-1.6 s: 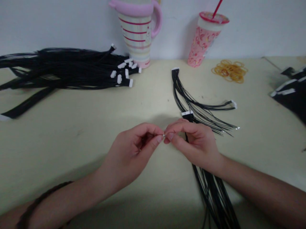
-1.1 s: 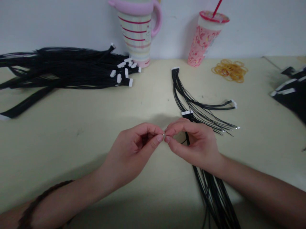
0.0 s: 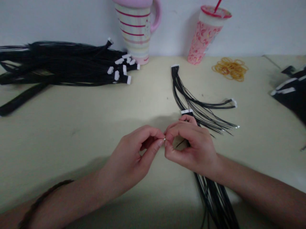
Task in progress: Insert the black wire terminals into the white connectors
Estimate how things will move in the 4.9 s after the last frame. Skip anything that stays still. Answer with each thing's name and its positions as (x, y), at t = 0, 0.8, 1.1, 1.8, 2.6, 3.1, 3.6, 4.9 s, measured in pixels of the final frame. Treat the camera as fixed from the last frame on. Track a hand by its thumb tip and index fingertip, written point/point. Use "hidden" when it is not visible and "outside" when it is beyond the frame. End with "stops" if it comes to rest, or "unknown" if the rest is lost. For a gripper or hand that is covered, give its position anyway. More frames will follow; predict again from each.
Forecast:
long black wire harness with white connectors: (207, 179) (207, 179) (207, 179) (207, 176) (205, 173) (198, 171) stops
thin metal pin tool: hidden hidden hidden hidden (147, 142) (153, 132) stops
left hand: (161, 141)/(164, 144) (161, 134)/(161, 143) (161, 134)/(160, 145) (155, 141)/(160, 134) (157, 138)/(158, 138) (155, 135)/(157, 133) (156, 137)/(157, 134) (157, 136)/(161, 135)
right hand: (167, 143)/(169, 145) (172, 137)/(171, 137) (191, 122)/(189, 122) (183, 144)/(178, 145) (174, 144)/(173, 145) (168, 134)/(165, 134) (167, 135)/(165, 136) (167, 135)/(167, 136)

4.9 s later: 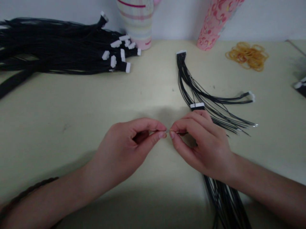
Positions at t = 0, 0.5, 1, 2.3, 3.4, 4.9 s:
left hand: (161, 135)/(166, 134) (161, 135)/(166, 135) (162, 136)/(165, 136) (163, 135)/(166, 135) (164, 136)/(166, 136) (160, 140)/(163, 141)

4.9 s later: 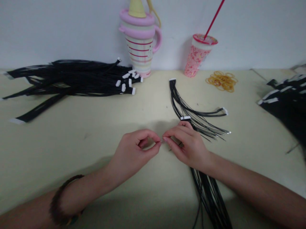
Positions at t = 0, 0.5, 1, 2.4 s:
left hand: (157, 143)/(159, 144) (143, 123)/(146, 122) (146, 142)/(157, 119) (142, 137)/(173, 128)
right hand: (167, 140)/(165, 141) (165, 136)/(159, 130) (163, 133)/(161, 133) (157, 166)/(152, 163)

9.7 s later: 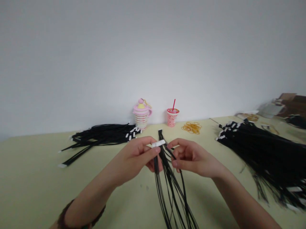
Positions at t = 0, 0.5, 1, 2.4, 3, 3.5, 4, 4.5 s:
long black wire harness with white connectors: (168, 178) (106, 185) (80, 186) (84, 184) (103, 170) (80, 188) (82, 185) (81, 184)
right hand: (173, 166)/(169, 151) (224, 196)/(217, 193) (272, 193)/(241, 179) (75, 146)/(81, 157) (107, 129)/(114, 133) (65, 157)/(73, 166) (89, 135)/(91, 145) (85, 140)/(83, 147)

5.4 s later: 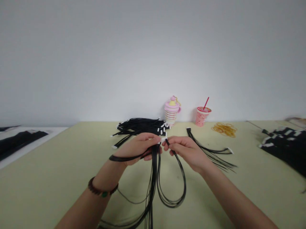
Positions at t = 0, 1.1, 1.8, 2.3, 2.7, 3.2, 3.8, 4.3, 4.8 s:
long black wire harness with white connectors: (154, 173) (162, 174) (163, 174) (163, 173) (166, 171) (163, 167) (166, 169) stops
left hand: (164, 139)/(165, 148) (159, 133)/(160, 139) (161, 133)/(162, 140) (157, 132)/(161, 137) (153, 131)/(161, 133) (150, 128)/(157, 132) (154, 129)/(156, 139) (157, 132)/(160, 142) (157, 133)/(161, 143)
right hand: (168, 147)/(165, 151) (163, 152)/(160, 155) (167, 147)/(166, 146) (165, 149)/(166, 149) (163, 153)/(163, 144) (182, 144)/(178, 142) (224, 118)/(218, 122) (169, 148)/(178, 158) (169, 148)/(176, 158)

